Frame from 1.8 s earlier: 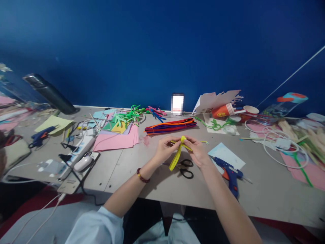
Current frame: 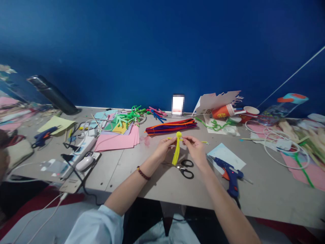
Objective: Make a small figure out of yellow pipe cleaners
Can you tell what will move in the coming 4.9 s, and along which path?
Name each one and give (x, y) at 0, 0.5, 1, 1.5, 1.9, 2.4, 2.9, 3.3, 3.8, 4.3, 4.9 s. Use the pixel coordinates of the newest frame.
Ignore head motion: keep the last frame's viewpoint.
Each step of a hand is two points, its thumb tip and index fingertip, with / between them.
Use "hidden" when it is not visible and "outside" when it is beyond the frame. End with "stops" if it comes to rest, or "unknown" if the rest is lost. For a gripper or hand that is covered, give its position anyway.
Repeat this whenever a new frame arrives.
yellow pipe cleaner figure: (178, 143) (179, 142) (176, 141) (176, 143) (168, 135) (172, 136) (175, 132) (173, 133) (173, 133) (175, 135) (177, 140)
long yellow pipe cleaner: (202, 142) (202, 142) (202, 142) (202, 142) (202, 142) (190, 139) (191, 135) (191, 137) (192, 138) (195, 141) hidden
left hand: (177, 138)/(178, 140) (171, 132)/(178, 139) (177, 138)/(176, 139) (178, 139)/(182, 142) (169, 131)/(172, 132) (174, 135)/(171, 132) (172, 134)/(172, 133) (172, 133)/(170, 134) (173, 135)/(170, 134) (174, 137)/(172, 136) (177, 139)/(177, 139)
right hand: (183, 139)/(183, 138) (185, 138)/(187, 137) (182, 139)/(183, 138) (176, 142)/(174, 149) (185, 140)/(182, 136) (190, 138)/(187, 138) (192, 136)/(191, 136) (191, 137)/(189, 137) (191, 136)/(189, 137) (185, 139)/(182, 138) (184, 140)/(181, 140)

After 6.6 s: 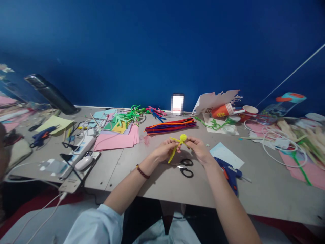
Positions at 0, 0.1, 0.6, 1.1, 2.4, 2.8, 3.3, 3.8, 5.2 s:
yellow pipe cleaner figure: (180, 143) (181, 144) (178, 140) (178, 139) (168, 132) (171, 135) (176, 139) (177, 139) (174, 136)
long yellow pipe cleaner: hidden hidden hidden hidden (174, 156) (178, 160) (182, 163) (177, 169) (204, 128)
left hand: (182, 144)/(182, 145) (182, 144)/(182, 146) (178, 139)/(177, 141) (178, 138)/(178, 140) (169, 130)/(167, 132) (172, 133)/(171, 135) (178, 138)/(176, 141) (179, 139)/(178, 141) (175, 135)/(173, 137)
right hand: (184, 141)/(182, 140) (184, 142)/(183, 141) (180, 141)/(181, 141) (181, 141)/(180, 138) (176, 145)/(175, 137) (179, 144)/(177, 136) (183, 141)/(180, 136) (182, 141)/(179, 138) (217, 176)/(216, 163)

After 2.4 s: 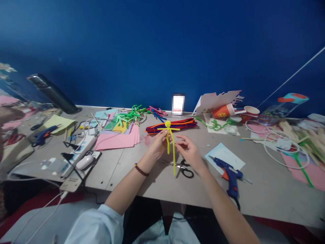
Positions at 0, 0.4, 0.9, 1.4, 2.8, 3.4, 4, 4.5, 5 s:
yellow pipe cleaner figure: (168, 132) (172, 135) (177, 139) (178, 139) (174, 136) stops
long yellow pipe cleaner: (174, 156) (178, 160) (183, 163) (177, 169) (205, 128) (207, 130) (197, 118) (199, 119) (200, 119)
blue hot glue gun: (231, 174) (231, 174) (231, 174) (231, 174) (231, 171) (246, 158) (247, 158) stops
light blue paper sheet: (226, 158) (226, 158) (226, 158) (226, 158) (226, 158) (240, 148) (243, 146) stops
left hand: (169, 130)/(168, 132) (173, 133)/(172, 135) (178, 138)/(176, 141) (179, 139)/(178, 141) (175, 136)/(173, 137) stops
right hand: (176, 145)/(176, 137) (180, 144)/(177, 136) (184, 141)/(180, 136) (183, 141)/(180, 138) (218, 177)/(217, 164) (239, 170)/(240, 158) unknown

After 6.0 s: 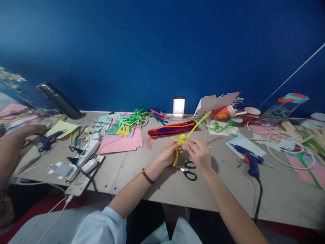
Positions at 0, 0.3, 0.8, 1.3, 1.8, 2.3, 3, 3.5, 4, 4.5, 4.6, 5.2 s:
long yellow pipe cleaner: (199, 123) (189, 137) (194, 179) (193, 162) (191, 159) (190, 136) (196, 133) (199, 151) (202, 171) hidden hidden hidden
left hand: (182, 142)/(180, 144) (183, 143)/(182, 145) (185, 145)/(185, 145) (181, 141)/(181, 144) (184, 144)/(184, 145) (187, 147)/(186, 147) (182, 143)/(181, 144) (183, 142)/(181, 146) (183, 143)/(182, 146) stops
right hand: (189, 145)/(185, 139) (189, 145)/(184, 143) (187, 146)/(186, 150) (187, 147)/(183, 141) (187, 146)/(187, 147) (189, 142)/(189, 146) (190, 145)/(186, 142) (189, 144)/(187, 144) stops

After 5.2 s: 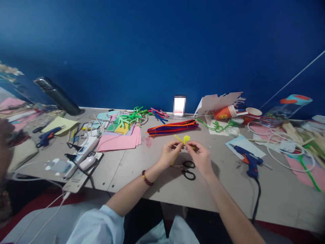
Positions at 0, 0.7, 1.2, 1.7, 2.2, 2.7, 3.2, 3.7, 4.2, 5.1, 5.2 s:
yellow pipe cleaner figure: (184, 142) (184, 147) (184, 148) (184, 149) (185, 148) (184, 150) (184, 150) (184, 149) (186, 152) stops
long yellow pipe cleaner: hidden hidden (196, 169) (199, 171) (197, 170) (198, 171) (201, 173) (200, 171) (200, 176) (198, 180) (198, 180)
right hand: (187, 145)/(186, 145) (187, 144)/(186, 144) (186, 146)/(185, 147) (185, 147)/(186, 149) (186, 146)/(186, 149) (186, 147)/(186, 150) (185, 147)/(186, 150) (185, 147)/(185, 150) (186, 149)/(187, 152) unknown

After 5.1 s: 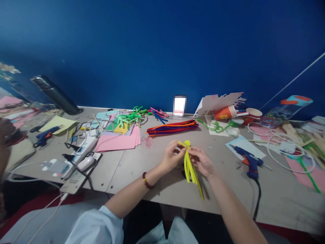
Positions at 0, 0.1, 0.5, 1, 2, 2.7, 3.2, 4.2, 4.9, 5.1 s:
yellow pipe cleaner figure: (187, 153) (187, 153) (189, 155) (185, 150) (182, 149) (182, 151) (181, 151) (181, 152) (182, 153) (180, 151)
long yellow pipe cleaner: (198, 182) (198, 182) (199, 186) (198, 176) hidden hidden (196, 166) (195, 153) (195, 128) (188, 124)
left hand: (186, 148)/(186, 149) (186, 148)/(186, 150) (187, 149)/(188, 149) (184, 145)/(184, 141) (182, 145)/(185, 146) (186, 148)/(185, 149) (184, 146)/(183, 148) (185, 148)/(185, 150) (189, 150)/(186, 149) (185, 146)/(183, 149)

